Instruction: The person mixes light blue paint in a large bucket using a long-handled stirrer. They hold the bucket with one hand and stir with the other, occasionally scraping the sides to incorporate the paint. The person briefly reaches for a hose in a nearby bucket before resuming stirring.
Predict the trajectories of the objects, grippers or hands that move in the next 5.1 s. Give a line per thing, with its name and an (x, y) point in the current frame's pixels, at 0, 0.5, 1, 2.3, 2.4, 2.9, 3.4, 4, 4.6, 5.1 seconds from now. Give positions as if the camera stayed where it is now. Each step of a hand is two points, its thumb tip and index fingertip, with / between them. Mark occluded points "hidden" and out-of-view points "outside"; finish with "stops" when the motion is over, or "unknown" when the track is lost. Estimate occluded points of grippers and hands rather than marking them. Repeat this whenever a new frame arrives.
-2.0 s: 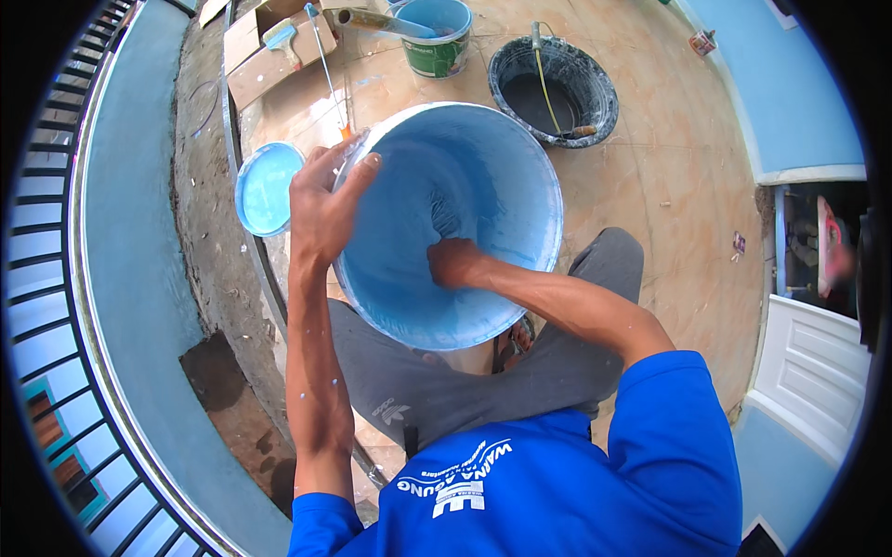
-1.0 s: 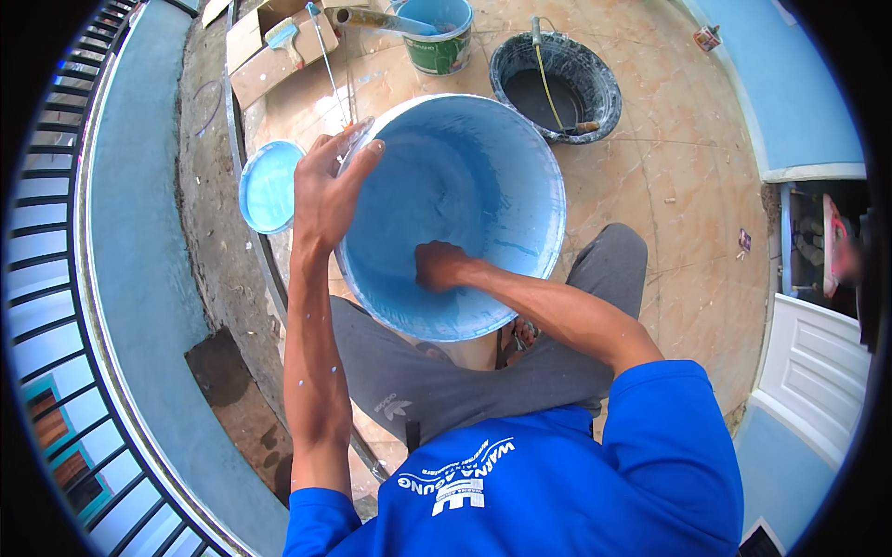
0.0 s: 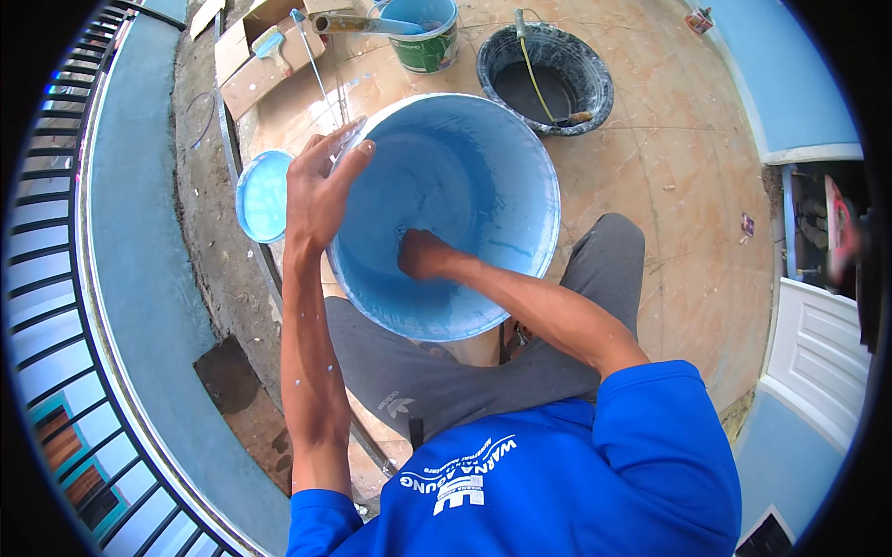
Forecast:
large white paint bucket: (443, 217) (444, 219) (443, 219) (450, 218) (450, 220) (448, 218) (457, 219) (462, 216) stops
whisk-like paint stirrer with dark handle: (404, 231) (416, 177) (419, 238) (433, 169) (446, 182) (393, 234) (450, 208) (436, 169) (400, 223) (454, 200)
left hand: (369, 147)/(358, 125) (380, 145)/(366, 125) (372, 144)/(361, 125) (389, 141)/(377, 121) (397, 140)/(383, 120) (384, 141)/(373, 122) (406, 137)/(393, 117) (410, 131)/(400, 112) (415, 119)/(409, 105) (441, 121)/(430, 101)
right hand: (405, 262)/(409, 257) (428, 203)/(425, 201) (415, 266)/(415, 263) (435, 203)/(437, 203) (448, 221)/(448, 220) (399, 246)/(398, 241) (444, 251)/(444, 249) (439, 201)/(438, 200) (404, 241)/(402, 234) (447, 238)/(447, 234)

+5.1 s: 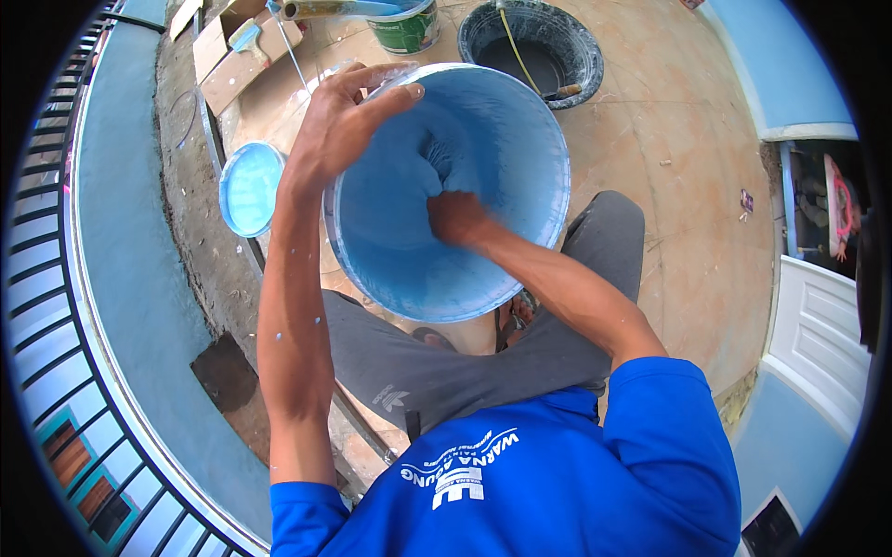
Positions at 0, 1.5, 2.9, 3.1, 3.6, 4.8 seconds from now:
whisk-like paint stirrer with dark handle: (440, 181) (430, 144) (412, 214) (386, 186) (440, 190) (399, 195)
left hand: (414, 96)/(404, 77) (434, 96)/(430, 74) (414, 101)/(410, 80) (402, 102)/(398, 80) (432, 93)/(426, 70) (413, 97)/(408, 77)
right hand: (435, 220)/(435, 216) (436, 176)/(435, 171) (405, 241)/(403, 238) (392, 193)/(393, 191) (435, 232)/(432, 229) (404, 201)/(407, 199)

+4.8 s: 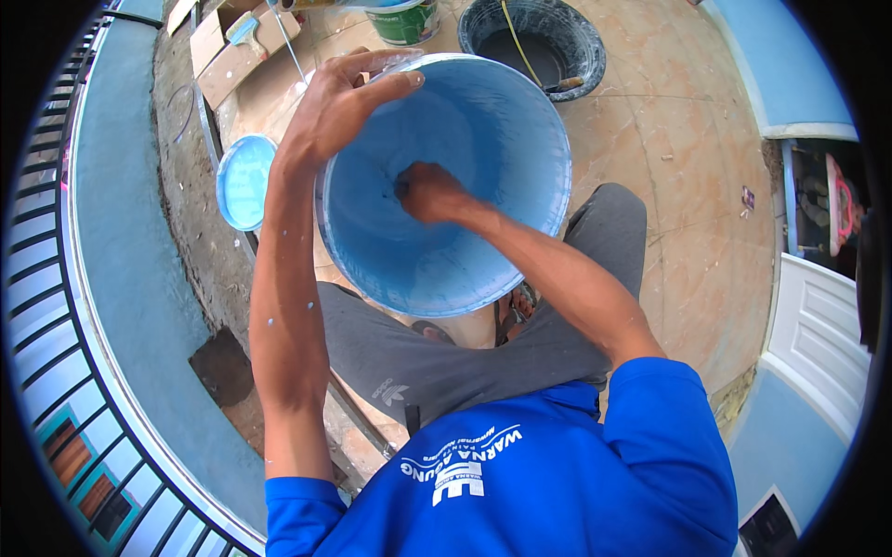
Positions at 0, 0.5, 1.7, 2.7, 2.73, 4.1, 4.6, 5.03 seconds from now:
large white paint bucket: (443, 185) (448, 186) (439, 188) (440, 180) (441, 181) (454, 181) (473, 184) (465, 185)
whisk-like paint stirrer with dark handle: (399, 187) (439, 176) (393, 166) (441, 134) (446, 142) (426, 172) (454, 161) (382, 183)
left hand: (413, 86)/(408, 66) (430, 87)/(422, 62) (408, 79)/(406, 56) (423, 63)/(421, 44) (427, 65)/(425, 45) (448, 65)/(446, 46) (490, 71)/(481, 54) (470, 70)/(461, 54)
right hand: (404, 193)/(406, 191) (437, 218)/(434, 214) (402, 186)/(401, 180) (441, 162)/(439, 163) (442, 172)/(441, 172) (427, 195)/(427, 192) (449, 200)/(449, 198) (393, 192)/(393, 193)

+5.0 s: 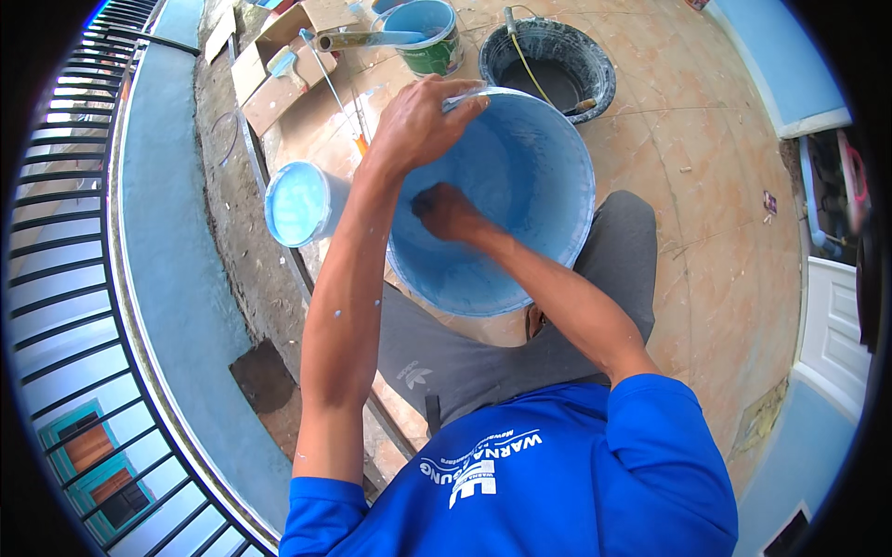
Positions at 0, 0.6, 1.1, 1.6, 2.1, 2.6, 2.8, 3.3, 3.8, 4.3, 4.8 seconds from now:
whisk-like paint stirrer with dark handle: (418, 205) (474, 213) (448, 159) (458, 222) (483, 158) (428, 216) (437, 171) (467, 221) (464, 153) (449, 221) (486, 168)
left hand: (485, 103)/(477, 88) (484, 102)/(477, 83) (490, 101)/(484, 87) (509, 107)/(500, 90) (501, 103)/(492, 87) (485, 100)/(476, 85) (474, 104)/(466, 90) (493, 102)/(484, 84) (481, 98)/(476, 82) stops
right hand: (428, 213)/(429, 214) (461, 238)/(464, 241) (455, 179)/(453, 179) (452, 244)/(451, 242) (477, 185)/(480, 187) (427, 235)/(428, 236) (440, 188)/(441, 191) (456, 247)/(457, 244) (467, 180)/(467, 179) (446, 243)/(446, 241) (486, 200)/(486, 198)

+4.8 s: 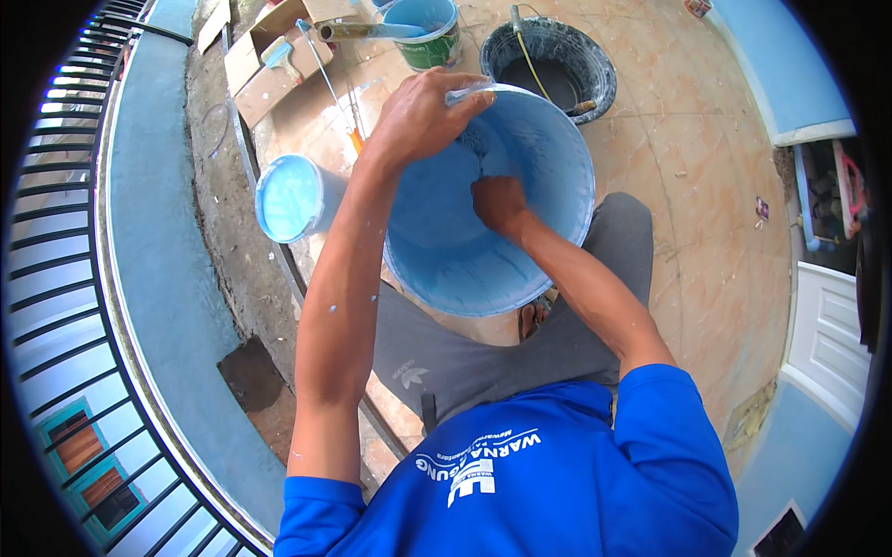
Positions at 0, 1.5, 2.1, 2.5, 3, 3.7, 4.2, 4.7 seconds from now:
whisk-like paint stirrer with dark handle: (481, 167) (447, 158) (430, 213) (477, 173) (434, 195) (436, 236) (454, 195) (450, 188)
left hand: (488, 100)/(480, 84) (470, 106)/(462, 86) (475, 104)/(469, 85) (492, 106)/(484, 87) (475, 105)/(466, 87) (479, 107)/(472, 86) (496, 115)/(487, 96) (493, 115)/(489, 95)
right hand: (480, 200)/(480, 197) (450, 176)/(454, 178) (433, 223)/(431, 222) (476, 206)/(478, 206) (435, 201)/(428, 203) (441, 238)/(443, 240) (464, 216)/(461, 208) (457, 198)/(455, 193)

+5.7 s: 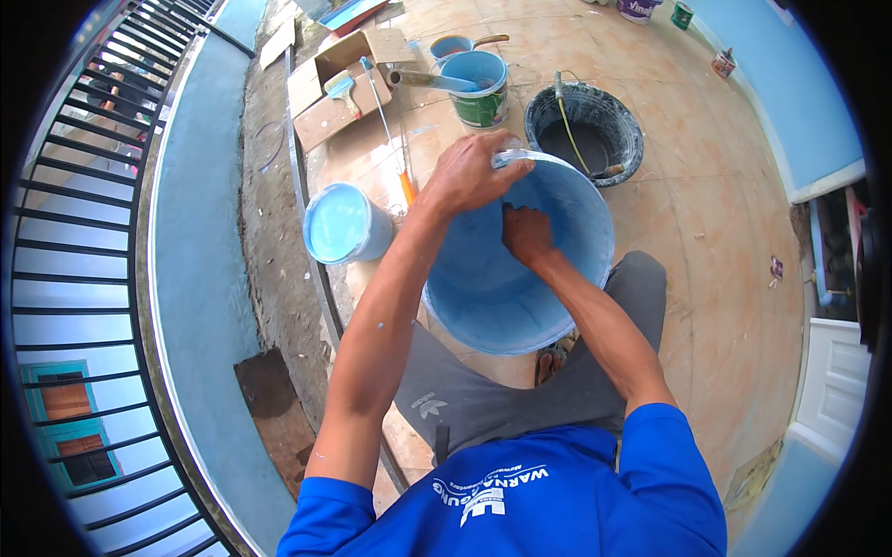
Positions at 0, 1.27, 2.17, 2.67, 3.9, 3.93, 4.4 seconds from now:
whisk-like paint stirrer with dark handle: (506, 206) (534, 206) (509, 216) (461, 249) (512, 216) (513, 221) (460, 248)
left hand: (528, 166)/(514, 149) (453, 222)/(447, 184) (435, 201)/(431, 172) (464, 182)/(460, 155) (471, 199)/(468, 169) (471, 200)/(468, 170) (464, 194)/(459, 164)
right hand: (509, 225)/(507, 227) (542, 225)/(542, 218) (510, 240)/(509, 237) (454, 262)/(456, 264) (503, 243)/(502, 244) (502, 251)/(501, 251) (462, 254)/(461, 255)

